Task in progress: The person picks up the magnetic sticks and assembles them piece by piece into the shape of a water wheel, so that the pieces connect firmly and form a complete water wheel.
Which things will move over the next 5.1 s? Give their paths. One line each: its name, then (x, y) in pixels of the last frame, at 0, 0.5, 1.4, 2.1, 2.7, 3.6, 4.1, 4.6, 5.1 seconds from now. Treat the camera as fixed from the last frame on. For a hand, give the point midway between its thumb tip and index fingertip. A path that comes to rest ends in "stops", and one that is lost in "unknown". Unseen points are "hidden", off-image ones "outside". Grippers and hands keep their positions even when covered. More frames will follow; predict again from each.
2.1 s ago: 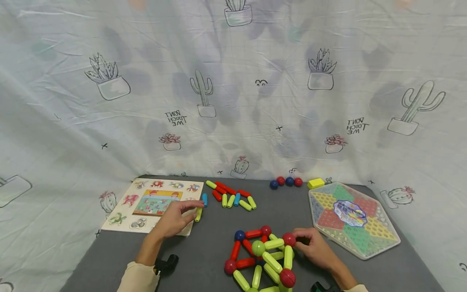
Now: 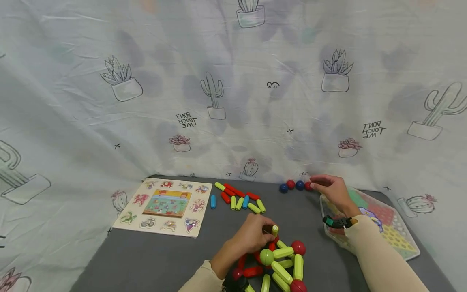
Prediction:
red magnetic ball: (309, 186) (307, 186) (277, 225) (277, 225) (277, 225) (277, 225) (280, 225) (280, 225) (270, 227)
lime green magnetic stick: (254, 208) (254, 208) (254, 208) (254, 208) (255, 214) (271, 239) (275, 239) (275, 239) (271, 244)
left hand: (275, 238) (276, 237) (276, 238) (256, 209) (253, 216) (271, 237) (276, 239) (272, 235) (268, 239)
right hand: (310, 183) (305, 184) (279, 221) (297, 236) (300, 237) (299, 237) (300, 237) (298, 243) (291, 252)

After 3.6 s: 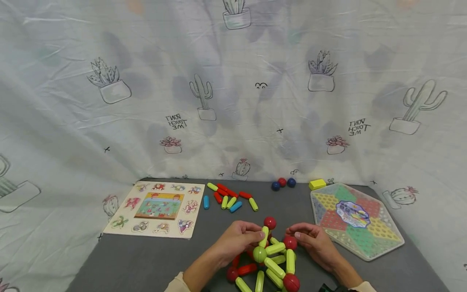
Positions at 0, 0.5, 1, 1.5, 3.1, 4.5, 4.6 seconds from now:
magnetic stick and ball wheel structure: (266, 262) (267, 261) (267, 260) (273, 259) (277, 259) stops
red magnetic ball: (270, 222) (272, 223) (272, 222) (263, 225) (255, 234) stops
lime green magnetic stick: (263, 237) (268, 237) (268, 236) (264, 241) (267, 246) stops
light blue magnetic stick: (236, 206) (236, 206) (236, 206) (236, 206) (236, 206) (239, 211) (244, 213)
left hand: (264, 235) (269, 236) (265, 233) (261, 237) (252, 248) (238, 213) (244, 213)
right hand: (291, 233) (292, 233) (290, 239) (284, 248) (296, 254) (296, 246) (296, 247)

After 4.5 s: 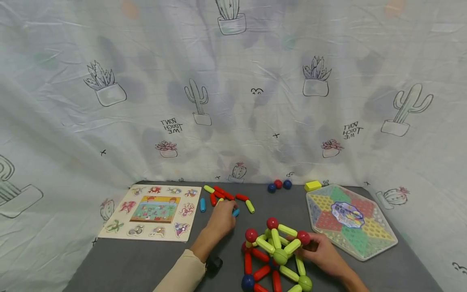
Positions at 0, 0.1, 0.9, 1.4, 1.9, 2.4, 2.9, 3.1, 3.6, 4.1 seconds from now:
red magnetic ball: (251, 235) (251, 235) (249, 242) (248, 237) (248, 235) (248, 233) (249, 234) (249, 233) (247, 224) (255, 221)
lime green magnetic stick: (266, 246) (265, 246) (264, 248) (263, 245) (264, 243) (264, 241) (265, 240) (264, 239) (260, 235) (263, 235)
light blue magnetic stick: (236, 213) (241, 214) (262, 231) (261, 229) (261, 227) (261, 225) (261, 225) (261, 224) (261, 220) (270, 221)
left hand: (235, 215) (241, 215) (263, 230) (248, 238) (249, 248) (249, 250) (249, 250) (249, 248) (241, 248) (246, 249)

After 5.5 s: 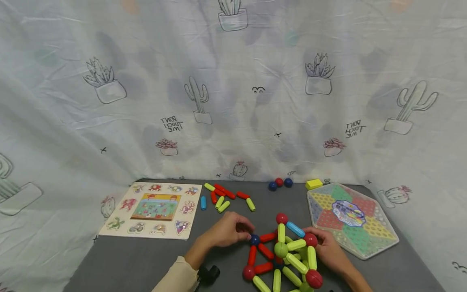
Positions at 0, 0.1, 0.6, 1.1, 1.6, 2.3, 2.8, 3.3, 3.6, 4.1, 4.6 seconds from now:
red magnetic ball: (282, 218) (282, 219) (284, 221) (285, 223) (286, 224) (288, 228) (289, 231) (287, 230) (287, 230) (294, 237) (294, 237)
lime green magnetic stick: (282, 233) (282, 233) (283, 236) (283, 237) (283, 238) (285, 243) (284, 245) (280, 243) (280, 243) (286, 250) (286, 248)
light blue magnetic stick: (296, 230) (296, 229) (298, 234) (299, 236) (299, 237) (301, 243) (301, 247) (297, 246) (297, 246) (304, 254) (303, 255)
lime green magnetic stick: (251, 204) (251, 204) (249, 209) (260, 232) (260, 232) (259, 235) (259, 236) (256, 234) (257, 233) (262, 237) (263, 235)
left hand: (250, 234) (251, 224) (247, 211) (260, 234) (261, 236) (260, 246) (259, 247) (257, 243) (258, 242) (262, 247) (260, 249)
right hand: (300, 238) (300, 238) (299, 241) (295, 240) (286, 239) (285, 245) (286, 249) (289, 232) (292, 194) (289, 178) (284, 183)

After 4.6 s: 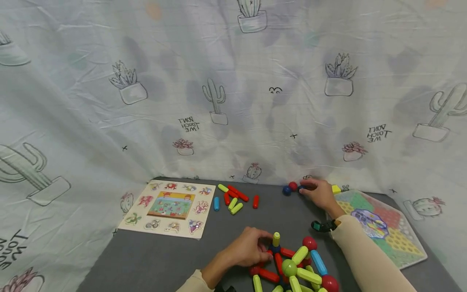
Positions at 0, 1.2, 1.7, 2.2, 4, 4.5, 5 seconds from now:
dark blue magnetic ball: (301, 190) (281, 229) (281, 229) (281, 229) hidden (280, 229) (278, 228)
lime green magnetic stick: (233, 204) (233, 204) (233, 204) hidden (299, 227) (294, 236) (294, 238)
left hand: (272, 253) (273, 248) (271, 245) (241, 210) (297, 230) (295, 239) (294, 238)
right hand: (299, 187) (280, 225) (290, 220) (309, 239) (305, 251) (313, 261) (313, 264)

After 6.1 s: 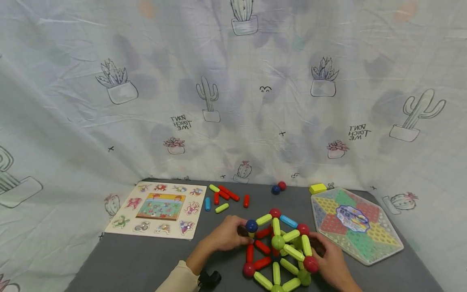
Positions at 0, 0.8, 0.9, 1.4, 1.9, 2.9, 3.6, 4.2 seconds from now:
lime green magnetic stick: (222, 208) (222, 208) (222, 208) (222, 208) (222, 208) (250, 210) (268, 235) (264, 232)
left hand: (251, 242) (250, 243) (249, 243) (242, 227) (223, 203) (249, 212) (267, 237) (259, 224)
right hand: (303, 245) (297, 271) (297, 272) (302, 266) stops

